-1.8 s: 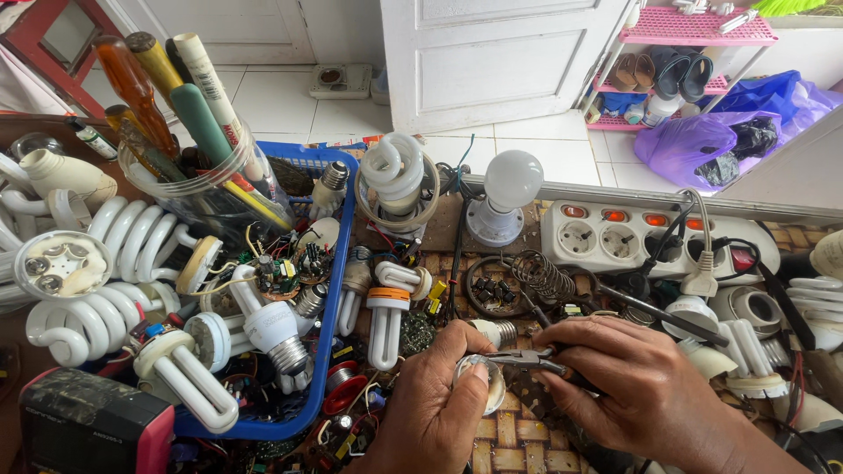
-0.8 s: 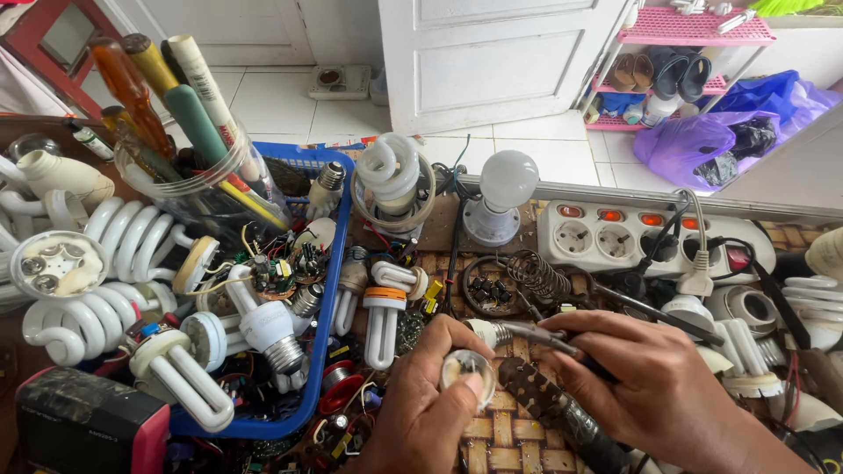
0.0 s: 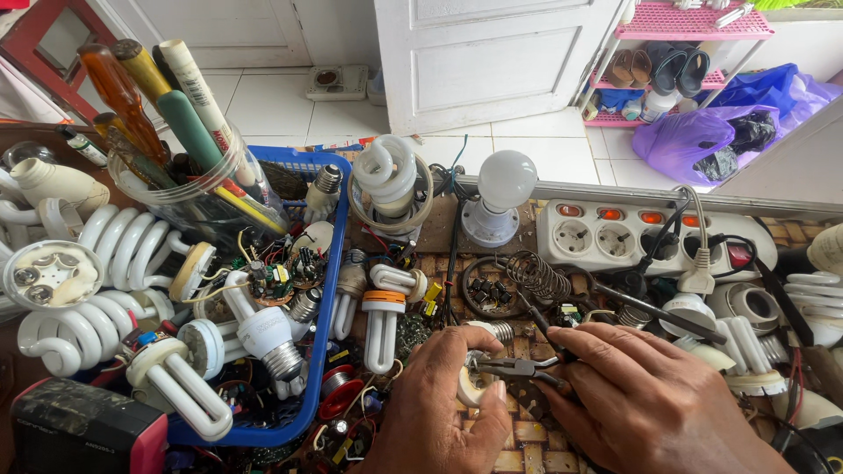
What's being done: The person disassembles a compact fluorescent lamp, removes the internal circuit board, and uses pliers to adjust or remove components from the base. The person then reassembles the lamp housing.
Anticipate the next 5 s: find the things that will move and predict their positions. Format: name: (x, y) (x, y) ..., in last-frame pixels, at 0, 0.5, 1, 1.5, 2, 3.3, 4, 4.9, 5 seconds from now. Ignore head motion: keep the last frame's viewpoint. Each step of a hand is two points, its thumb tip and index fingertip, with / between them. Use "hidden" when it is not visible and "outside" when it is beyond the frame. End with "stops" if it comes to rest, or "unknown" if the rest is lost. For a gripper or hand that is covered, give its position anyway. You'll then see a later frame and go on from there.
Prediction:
small CFL tube with white collar: (472, 382) (472, 381) (471, 364) (477, 368) (477, 366) (466, 375) (468, 387) (453, 384) (453, 376)
black-handled needle-nose pliers: (529, 370) (530, 368) (530, 358) (529, 356) (529, 357) (533, 359) (536, 359) (571, 330) (557, 359)
left hand: (492, 394)/(497, 350) (497, 390)/(503, 350) (466, 355)/(471, 327) (469, 356)/(486, 342) (467, 349)/(470, 338) (463, 358)/(471, 337) (480, 357)/(474, 350) (464, 340)/(463, 343) (466, 351)/(472, 338)
right hand: (544, 388)/(558, 372) (542, 388)/(568, 383) (531, 372)/(557, 381) (528, 371)/(554, 377) (527, 371)/(550, 374) (532, 373)/(561, 380) (532, 371)/(563, 381) (559, 350)/(571, 354) (540, 378)/(565, 388)

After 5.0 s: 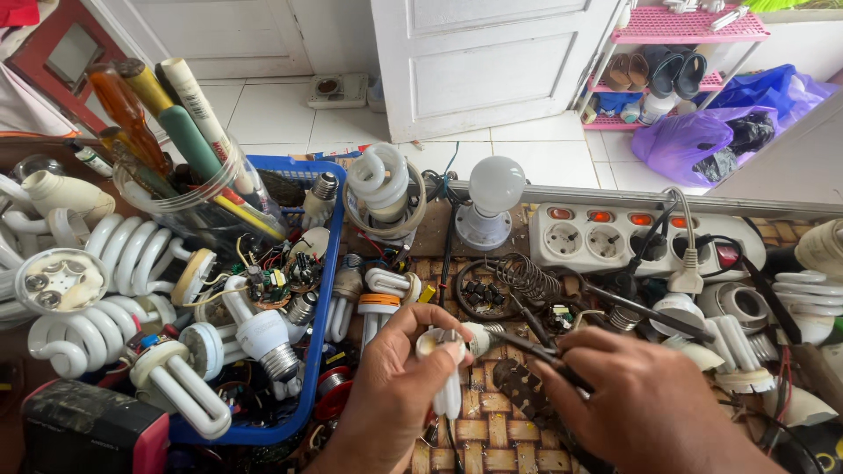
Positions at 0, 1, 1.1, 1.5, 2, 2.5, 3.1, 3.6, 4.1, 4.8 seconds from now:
small CFL tube with white collar: (445, 373) (488, 385) (488, 386) (468, 366) (422, 341) (428, 343) (463, 362) (449, 358) (449, 356) (462, 354)
lamp screw base with circuit board: (481, 338) (481, 338) (481, 338) (481, 338) (499, 337) (521, 335) (525, 333) (511, 336) stops
black-handled needle-nose pliers: (545, 354) (509, 436) stops
left hand: (458, 348)/(464, 336) (529, 422)/(499, 336) (528, 425)/(496, 334) (504, 399)/(478, 322) (451, 323)/(440, 289) (426, 319)/(442, 281) (501, 381)/(488, 319) (497, 374)/(482, 317) stops
right hand: (531, 374)/(556, 385) (518, 365)/(519, 378) (517, 363)/(512, 364) (551, 360)/(517, 320) (462, 374)/(448, 324) (506, 367)/(497, 310) (540, 355)/(510, 302) (527, 356)/(509, 321) (527, 343)/(506, 314) (535, 338)/(514, 318)

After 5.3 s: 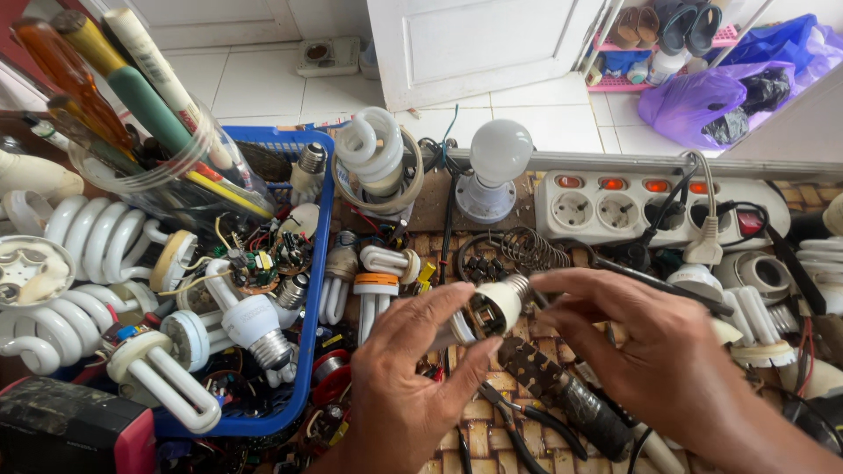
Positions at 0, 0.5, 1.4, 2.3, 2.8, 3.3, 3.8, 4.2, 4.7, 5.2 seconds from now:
small CFL tube with white collar: (453, 329) (455, 328) (441, 313) (435, 312) (435, 310) (434, 311) (438, 313) stops
lamp screw base with circuit board: (498, 304) (496, 301) (467, 284) (464, 281) (466, 282) (467, 285) (469, 289) stops
black-handled needle-nose pliers: (508, 411) (503, 411) (511, 379) (520, 323) (522, 323) (524, 321) (525, 330) (522, 324) (528, 329) (522, 327)
left hand: (493, 344)/(469, 289) (492, 338)/(468, 292) (470, 316)/(443, 279) (463, 316)/(437, 279) (464, 316)/(438, 279) (466, 318)/(441, 283) (467, 322)/(445, 283) stops
right hand: (549, 322)/(537, 287) (517, 408)/(530, 410) (532, 400)/(536, 433) (525, 340)/(539, 331) (528, 339)/(543, 334) (531, 339)/(549, 328) (531, 346)/(561, 354) (528, 337)/(546, 344) (535, 345)/(558, 353) (524, 341)/(560, 349)

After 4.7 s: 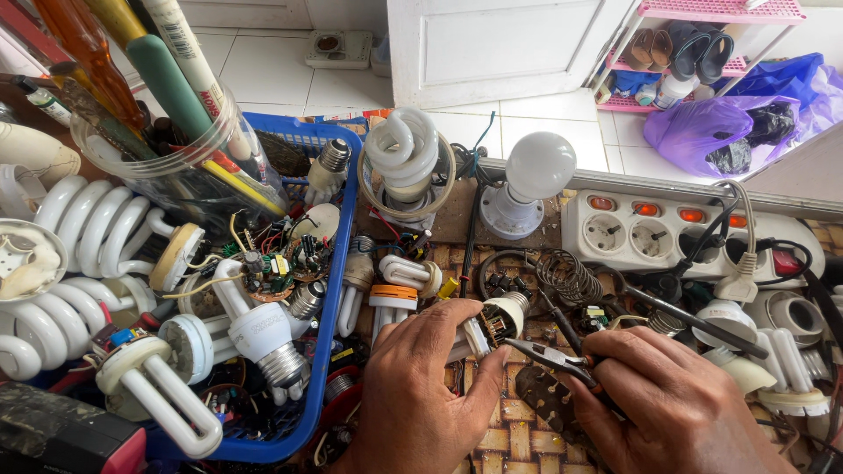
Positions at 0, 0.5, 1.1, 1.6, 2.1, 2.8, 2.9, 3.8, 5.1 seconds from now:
right hand: (569, 380)/(593, 390) (558, 374)/(596, 387) (551, 388)/(590, 412) (563, 381)/(588, 385) (551, 374)/(577, 378) (559, 376)/(587, 384) (562, 377)/(589, 381) (565, 373)/(586, 373) (570, 373)/(590, 376)

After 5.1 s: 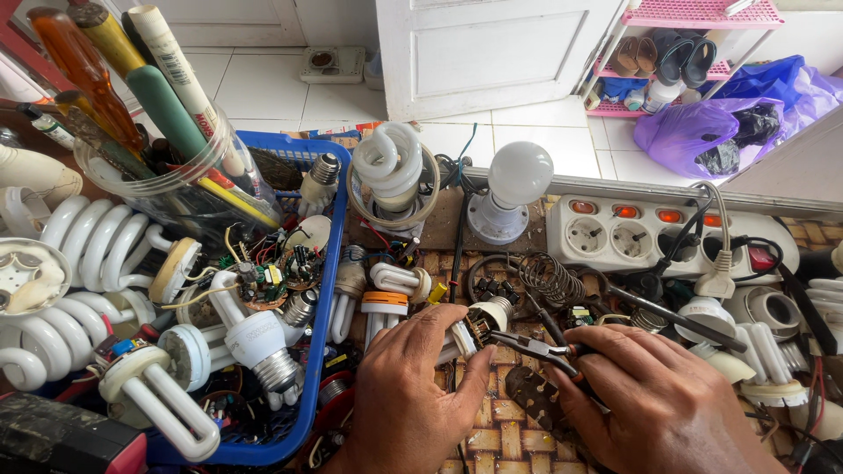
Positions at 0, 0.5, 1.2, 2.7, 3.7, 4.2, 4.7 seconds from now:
black-handled needle-nose pliers: (547, 353) (545, 355) (546, 355) (547, 357) (543, 373) (550, 352) (549, 354)
right hand: (552, 370)/(572, 373) (550, 372)/(576, 381) (552, 372)/(575, 381) (549, 376)/(587, 387) (548, 396)/(590, 413) (558, 377)/(570, 373) (554, 375)/(567, 371)

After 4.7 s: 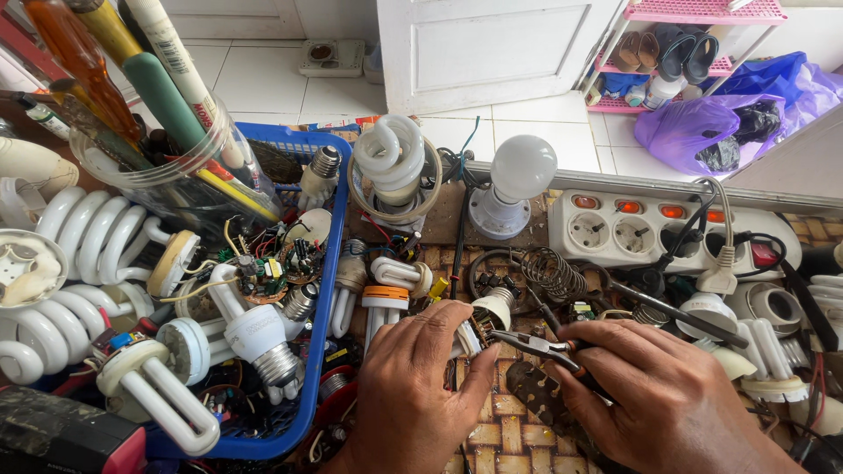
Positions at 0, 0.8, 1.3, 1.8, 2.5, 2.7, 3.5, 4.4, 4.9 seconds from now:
right hand: (554, 370)/(567, 365) (556, 375)/(583, 382) (551, 376)/(563, 371) (559, 371)/(578, 377) (558, 371)/(570, 365) (553, 373)/(565, 365) (551, 366)/(587, 376) (559, 367)/(577, 369) (559, 372)/(578, 374)

